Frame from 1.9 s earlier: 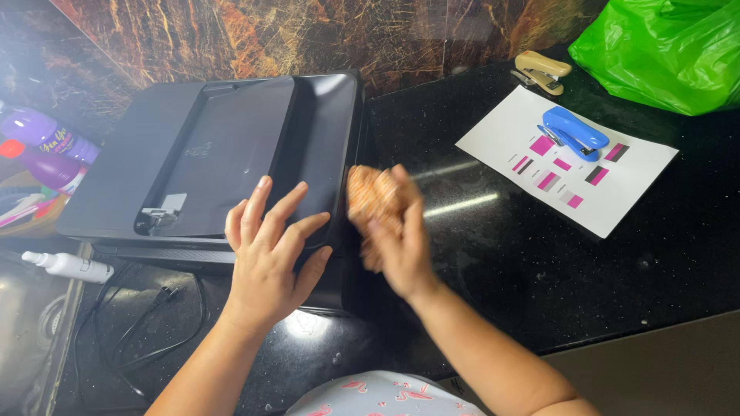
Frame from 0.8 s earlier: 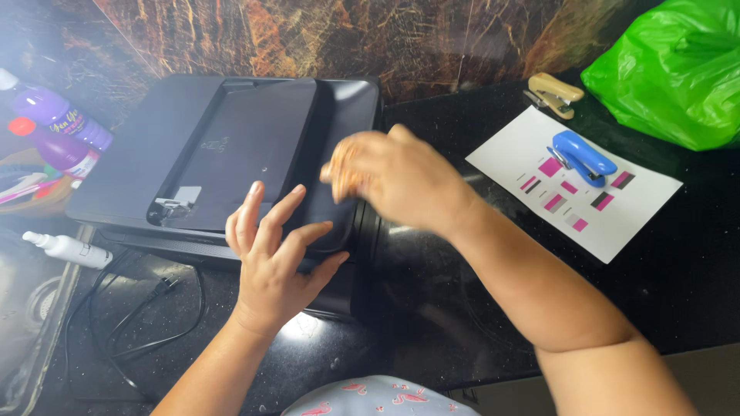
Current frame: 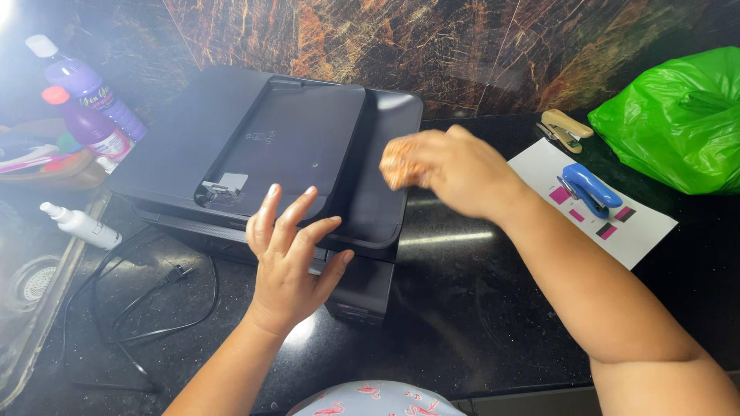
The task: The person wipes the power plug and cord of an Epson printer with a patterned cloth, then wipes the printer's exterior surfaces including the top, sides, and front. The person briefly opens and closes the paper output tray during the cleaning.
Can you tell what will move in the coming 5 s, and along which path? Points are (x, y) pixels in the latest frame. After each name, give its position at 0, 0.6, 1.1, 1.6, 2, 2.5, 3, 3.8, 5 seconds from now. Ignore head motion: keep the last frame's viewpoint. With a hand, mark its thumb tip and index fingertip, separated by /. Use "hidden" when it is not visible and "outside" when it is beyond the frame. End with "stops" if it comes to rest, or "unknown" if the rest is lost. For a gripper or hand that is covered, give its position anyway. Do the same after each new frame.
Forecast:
orange patterned cloth: (401, 163) (406, 141) (409, 239) (402, 203) (406, 241) (416, 168) (415, 134) (408, 160) (414, 136)
left hand: (348, 253)/(335, 221) (339, 250)/(331, 223) (362, 252)/(363, 227) (382, 254)/(387, 234) (389, 249)/(391, 225) stops
right hand: (409, 174)/(384, 154) (422, 155)/(404, 142) (405, 267)/(407, 233) (403, 222)/(412, 193) (400, 269)/(415, 232) (416, 190)/(432, 158) (416, 143)/(419, 126) (410, 186)/(421, 152) (416, 161)/(425, 126)

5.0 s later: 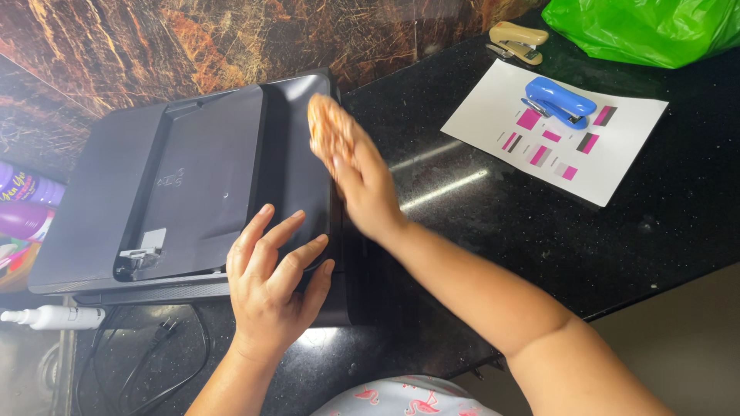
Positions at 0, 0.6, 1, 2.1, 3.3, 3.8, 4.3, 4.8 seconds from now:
orange patterned cloth: (326, 129) (364, 188) (356, 255) (331, 297) (335, 269) (330, 249) (337, 250) (361, 254)
left hand: (327, 263)/(322, 243) (313, 275)/(304, 255) (303, 273)/(290, 258) (149, 318)/(93, 282) (181, 302)/(93, 278) (182, 302)/(95, 281) (181, 309)/(103, 281) (153, 341)/(82, 312)
right hand: (338, 156)/(334, 114) (363, 197)/(358, 179) (361, 276)/(359, 237) (338, 329)/(338, 304) (343, 288)/(326, 260) (339, 268)/(324, 243) (348, 277)/(338, 252) (377, 282)/(367, 255)

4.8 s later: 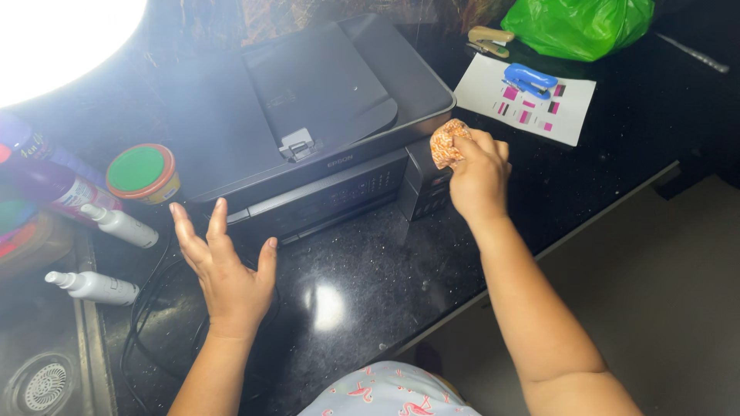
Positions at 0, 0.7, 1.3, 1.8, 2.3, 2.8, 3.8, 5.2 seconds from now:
orange patterned cloth: (447, 142) (417, 213) (422, 147) (315, 196) (326, 190) (300, 216) (282, 217) (288, 255)
left hand: (272, 240)/(219, 200) (294, 268)/(270, 232) (252, 270)/(215, 235) (235, 273)/(195, 238) (216, 276)/(174, 244) (219, 278)/(180, 245) (238, 273)/(205, 239) (256, 290)/(231, 256)
right hand: (461, 161)/(453, 141) (414, 214)/(434, 200) (417, 174)/(417, 151) (338, 225)/(322, 196) (322, 224)/(329, 191) (312, 239)/(293, 220) (254, 262)/(264, 222) (272, 311)/(253, 268)

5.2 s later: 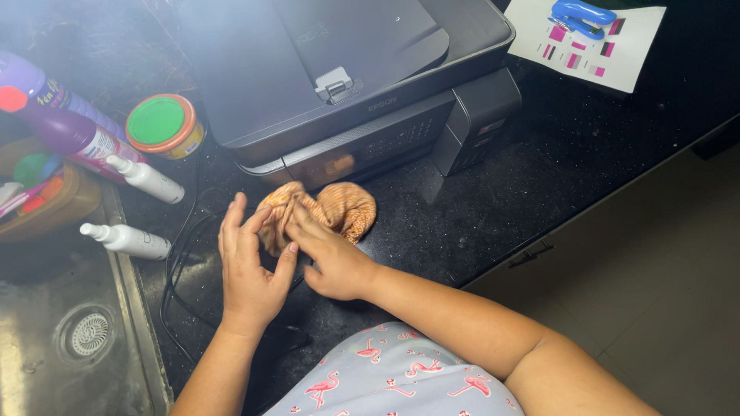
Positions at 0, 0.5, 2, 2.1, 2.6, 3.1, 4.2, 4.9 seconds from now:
orange patterned cloth: (324, 211) (331, 225) (330, 242) (336, 239) (334, 241) (339, 209) (307, 243) (304, 242)
left hand: (293, 245)/(267, 209) (310, 251)/(301, 231) (290, 241)/(278, 217) (300, 233)/(295, 213) (354, 206)/(345, 212) (337, 167)/(321, 186) (365, 200)/(358, 196) (355, 180)/(347, 182)
right hand: (306, 268)/(287, 224) (371, 235)/(358, 228) (439, 230)/(417, 218) (436, 232)/(415, 220) (429, 240)/(409, 231) (442, 239)/(422, 228) stops

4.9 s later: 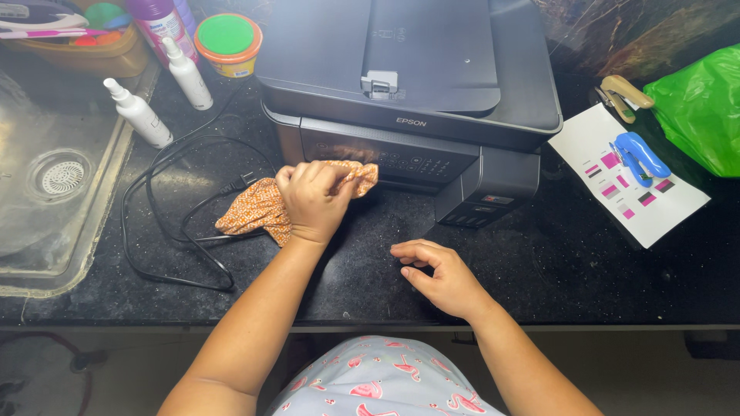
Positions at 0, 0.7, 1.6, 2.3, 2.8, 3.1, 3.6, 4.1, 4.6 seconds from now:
orange patterned cloth: (277, 202) (305, 206) (356, 202) (320, 204) (339, 208) (342, 209) (330, 208) (293, 182) (291, 188)
left hand: (355, 177)/(346, 174) (380, 180)/(371, 176) (452, 169)/(452, 162) (377, 208)/(368, 180) (413, 217)/(422, 197) (425, 204)/(433, 183) (384, 208)/(394, 187) (272, 140)/(281, 120) (271, 142)/(282, 124)
right hand: (402, 271)/(391, 252) (427, 263)/(417, 243) (453, 264)/(442, 242) (430, 265)/(420, 246) (430, 272)/(420, 251) (435, 278)/(425, 257) (430, 276)/(418, 255) (383, 282)/(370, 262) (361, 275)/(350, 254)

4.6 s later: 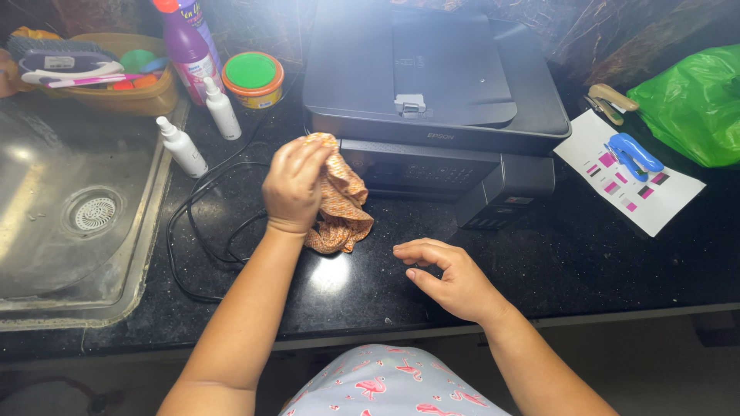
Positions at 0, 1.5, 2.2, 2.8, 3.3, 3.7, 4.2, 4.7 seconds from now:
orange patterned cloth: (339, 202) (463, 211) (495, 220) (490, 214) (491, 216) (494, 232) (510, 231) (490, 223)
left hand: (317, 164)/(329, 146) (465, 214)/(468, 195) (463, 210)/(466, 195) (451, 213)/(454, 201) (459, 219)/(463, 205) (451, 233)/(477, 189) (446, 213)/(484, 169) (439, 206)/(478, 170)
right hand: (409, 274)/(396, 257) (496, 189)/(499, 162) (540, 186)/(538, 164) (521, 174)/(517, 156) (518, 177)/(515, 157) (546, 232)/(540, 210) (513, 188)/(516, 167) (497, 206)/(497, 185)

